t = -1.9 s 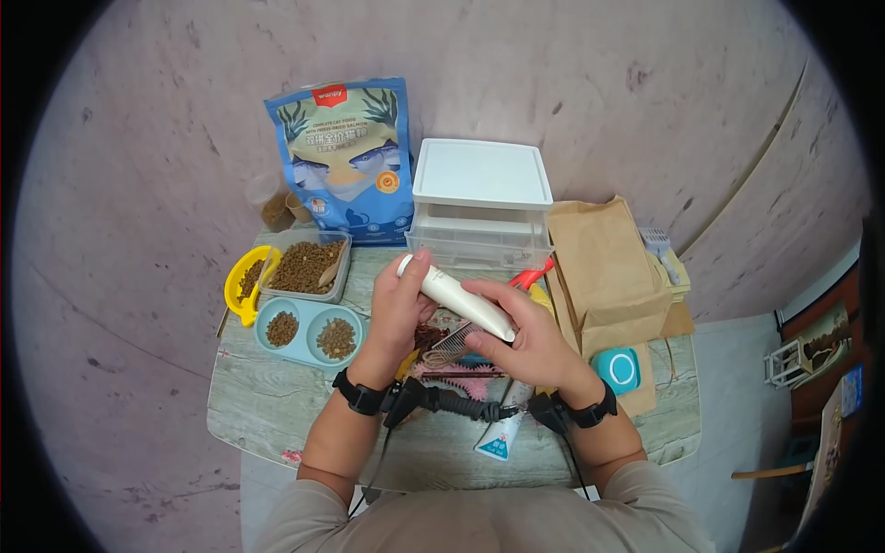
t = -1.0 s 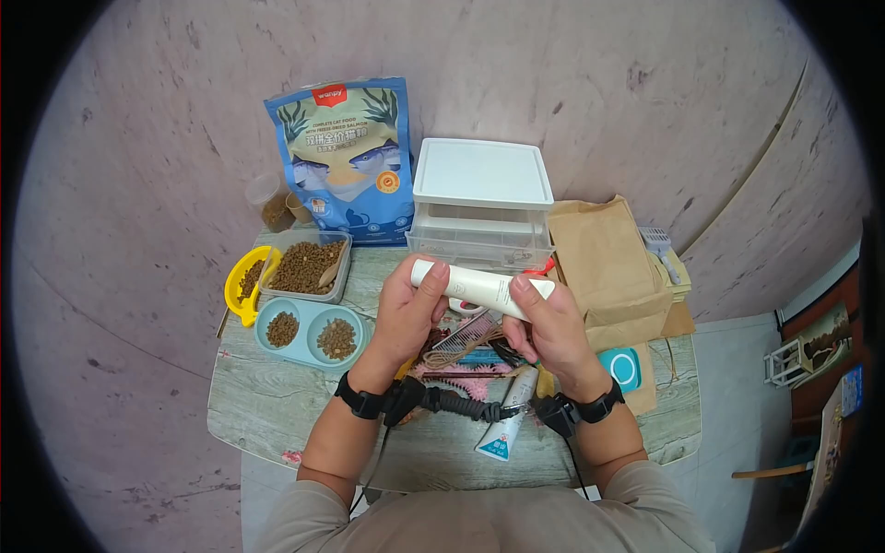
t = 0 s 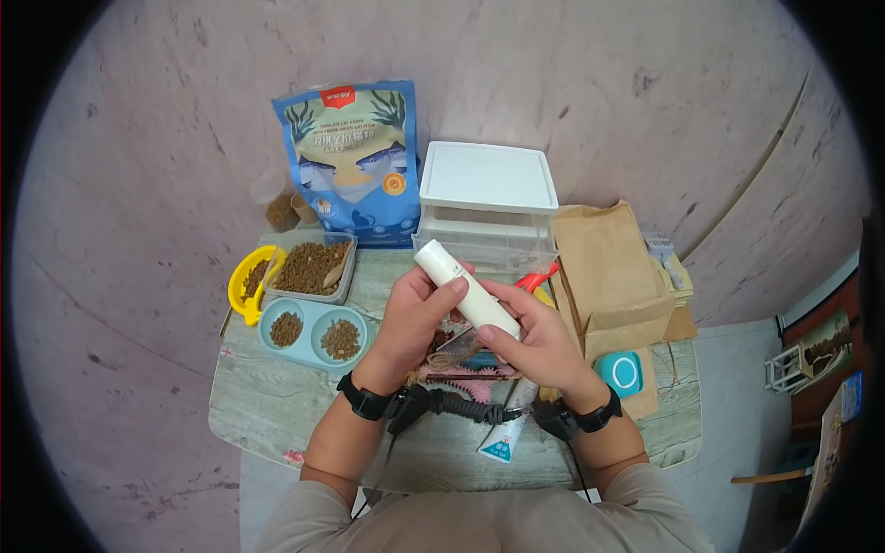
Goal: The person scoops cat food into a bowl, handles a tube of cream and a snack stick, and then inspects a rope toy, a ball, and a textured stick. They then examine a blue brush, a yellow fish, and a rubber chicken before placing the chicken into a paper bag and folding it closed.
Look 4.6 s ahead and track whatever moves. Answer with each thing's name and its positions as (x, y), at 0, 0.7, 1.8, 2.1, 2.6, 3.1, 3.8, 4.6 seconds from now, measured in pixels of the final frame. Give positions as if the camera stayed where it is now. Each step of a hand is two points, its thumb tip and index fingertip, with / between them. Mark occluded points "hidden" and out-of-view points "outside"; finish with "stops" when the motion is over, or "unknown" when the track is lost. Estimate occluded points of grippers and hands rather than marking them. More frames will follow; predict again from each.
plain cream-white tube: (467, 293) (483, 234) (482, 213) stops
white tube with teal end: (509, 422) (509, 422) (509, 422) (509, 422) (508, 422) (508, 395) (506, 316) (468, 295)
left hand: (458, 277)/(469, 270) (461, 282)/(450, 261) (438, 278)/(434, 263) (453, 290)/(449, 277) (451, 295)/(445, 281) (451, 295)/(445, 280) (499, 350)/(496, 330) (453, 266)/(458, 271)
right hand: (480, 336)/(476, 287) (495, 244)/(501, 228) (510, 368)/(503, 353) (544, 409)/(528, 394) (524, 418)/(506, 407) (538, 400)/(525, 375) (523, 302)/(521, 255) (494, 334)/(484, 307)

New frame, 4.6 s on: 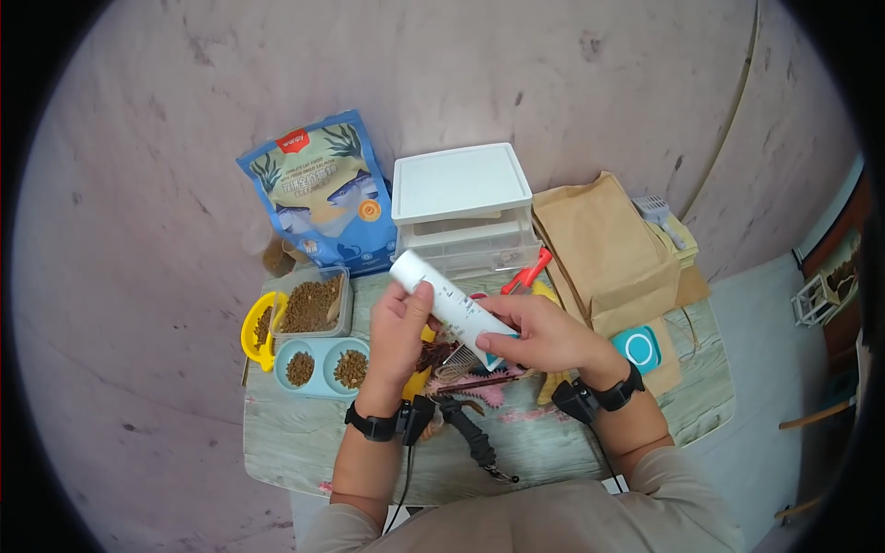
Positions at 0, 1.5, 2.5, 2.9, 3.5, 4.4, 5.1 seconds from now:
white tube with teal end: (452, 307) (453, 314) (450, 302) (449, 302) (441, 300) (435, 294) (434, 291)
left hand: (427, 283)/(436, 286) (410, 289)/(416, 299) (440, 308)/(423, 280) (448, 314)/(432, 280) (397, 287)/(413, 274) (377, 279)/(394, 279) (378, 288)/(392, 276)
right hand: (482, 341)/(470, 316) (502, 289)/(484, 296) (485, 334)/(480, 300) (480, 337)/(474, 304) (486, 324)/(481, 300) (505, 293)/(492, 284) (519, 274)/(496, 273)

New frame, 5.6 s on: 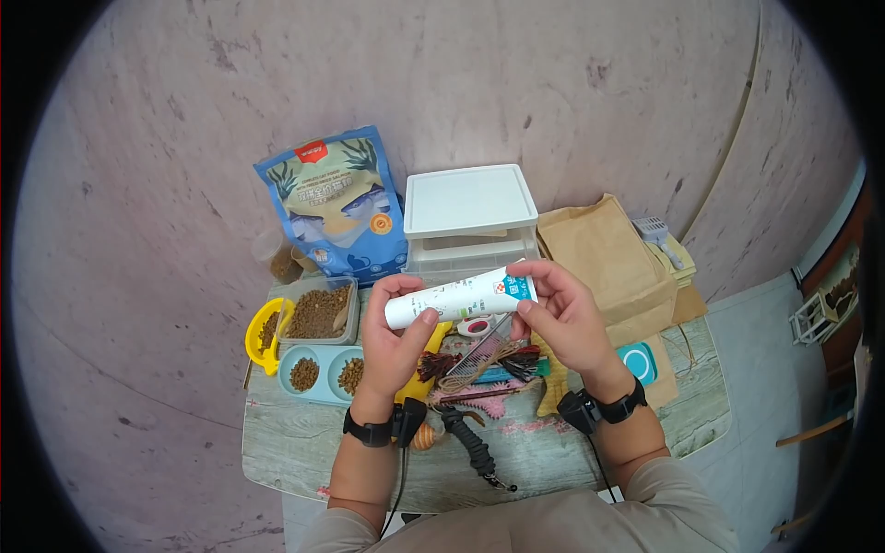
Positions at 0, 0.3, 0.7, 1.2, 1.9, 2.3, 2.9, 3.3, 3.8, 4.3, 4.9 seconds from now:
white tube with teal end: (460, 297) (463, 313) (474, 291) (464, 244) (461, 263) (456, 264) (458, 245) (462, 243) (472, 245) stops
tan twine bundle: (478, 368) (478, 368) (478, 368) (478, 368) (478, 368) (478, 368) (478, 368) (478, 368) (478, 368) (476, 375) (515, 362)
left hand: (433, 311)/(418, 283) (446, 314)/(433, 297) (426, 301)/(427, 292) (415, 304)/(412, 300) stops
right hand: (522, 307)/(509, 270) (497, 327)/(494, 287) (489, 318)/(487, 281) (474, 261)/(469, 236) (454, 269)/(472, 270) (444, 270)/(468, 272) (460, 281)/(473, 259) (471, 290)/(484, 266) (503, 361)/(502, 333) (503, 372)/(508, 359) (548, 350)/(551, 345)

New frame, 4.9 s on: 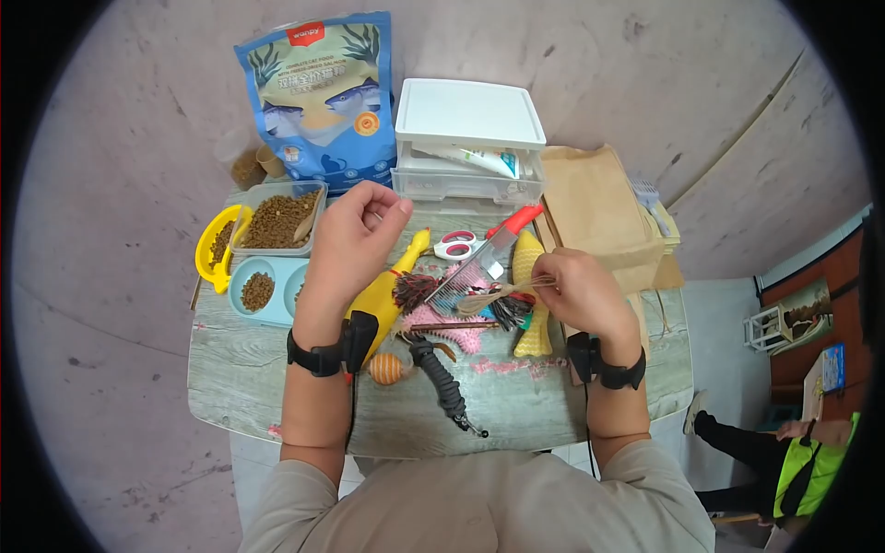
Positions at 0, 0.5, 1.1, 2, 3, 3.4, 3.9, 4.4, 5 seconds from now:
blue COD snack stick: (485, 308) (485, 308) (477, 308) (463, 288) (455, 277) (459, 284) (457, 275) (443, 233) (461, 214)
tan twine bundle: (503, 293) (490, 324) stops
left hand: (406, 207)/(396, 211) (405, 208)/(398, 211) (411, 211)/(399, 212) (482, 274)/(471, 268) (466, 252)/(459, 253) (457, 237)/(453, 239) (431, 214)/(432, 219) (371, 188)/(382, 196) (400, 192)/(401, 209)
right hand: (542, 285)/(545, 281) (534, 321)/(536, 304) (523, 330)/(516, 316) (501, 245)/(504, 252) (479, 256)/(480, 260) (464, 285)/(472, 288) (459, 296)/(463, 301) (477, 271)/(475, 274) (523, 220)/(516, 220)

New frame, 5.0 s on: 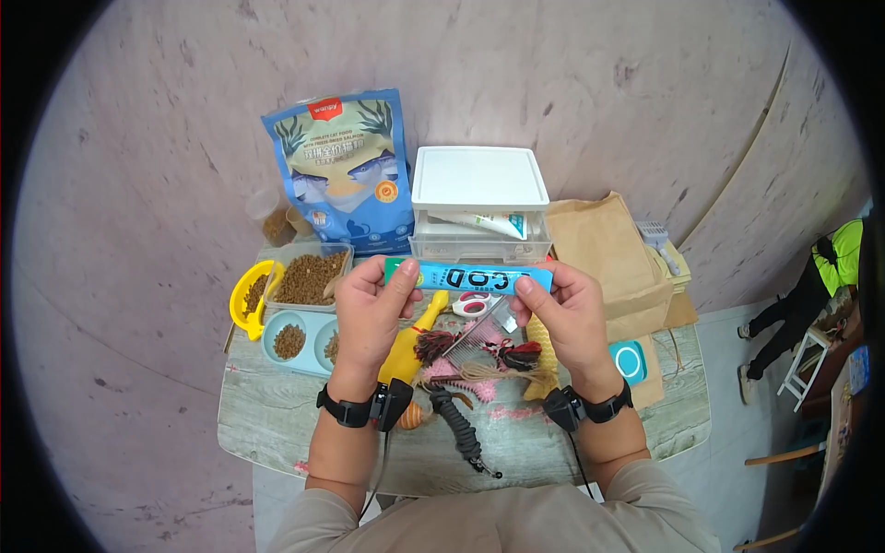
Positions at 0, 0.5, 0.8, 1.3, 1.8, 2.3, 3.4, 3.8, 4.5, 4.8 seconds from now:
blue COD snack stick: (469, 278) (470, 278) (478, 290) (488, 317) (482, 328) (477, 333) (457, 333) (458, 337) (455, 334) (444, 317)
left hand: (413, 263)/(415, 277) (416, 264)/(416, 274) (447, 299)/(444, 290) (483, 338)/(476, 330) (483, 332)/(475, 330) (486, 332)/(479, 327) (455, 292)/(448, 302) (458, 291)/(457, 297) (452, 290)/(453, 291) (429, 274)/(433, 274)
right hand: (520, 283)/(515, 283) (524, 281)/(519, 280) (523, 283)/(519, 283) (514, 288)/(507, 286) (506, 292)/(501, 308) (504, 291)/(498, 310) (461, 345)/(470, 345) (463, 349)/(468, 349) stops

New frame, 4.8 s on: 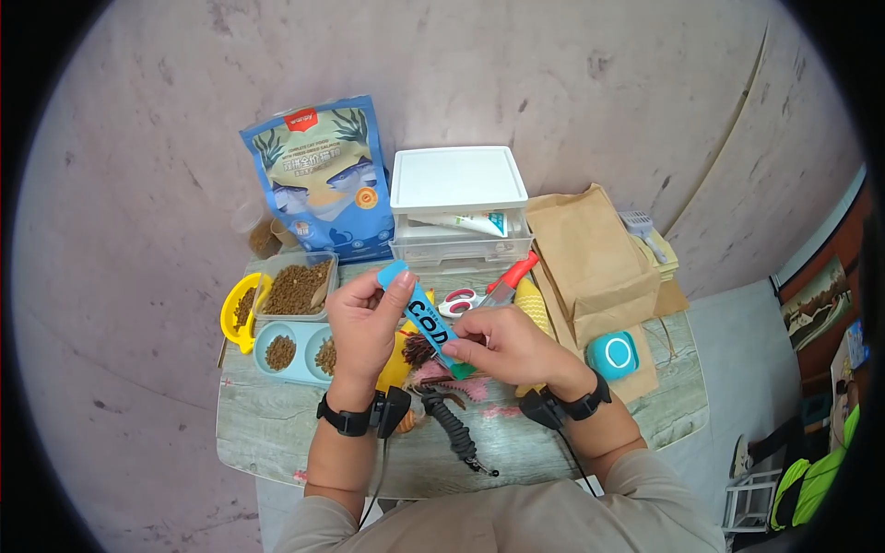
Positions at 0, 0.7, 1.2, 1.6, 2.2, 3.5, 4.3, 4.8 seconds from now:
blue COD snack stick: (426, 319) (424, 308) (442, 223) (435, 245) (434, 245) hidden hidden hidden
metal grooming comb: (450, 338) (450, 338) (450, 338) (450, 338) (450, 338) (455, 335) (422, 379) (422, 379)
clear plastic drawer: hidden hidden hidden hidden hidden (422, 263) (422, 263) (441, 255)
left hand: (408, 277)/(412, 277) (395, 268)/(403, 273) (349, 259)/(371, 269) (347, 260)/(368, 270) (359, 262)/(378, 274) (353, 261)/(371, 271) stops
right hand: (451, 352)/(459, 350) (448, 337)/(448, 330) (484, 231)/(476, 221) (483, 240)/(480, 233) (463, 272)/(463, 268) (487, 322)/(466, 306) (455, 326)/(451, 312) (462, 252)/(457, 247)

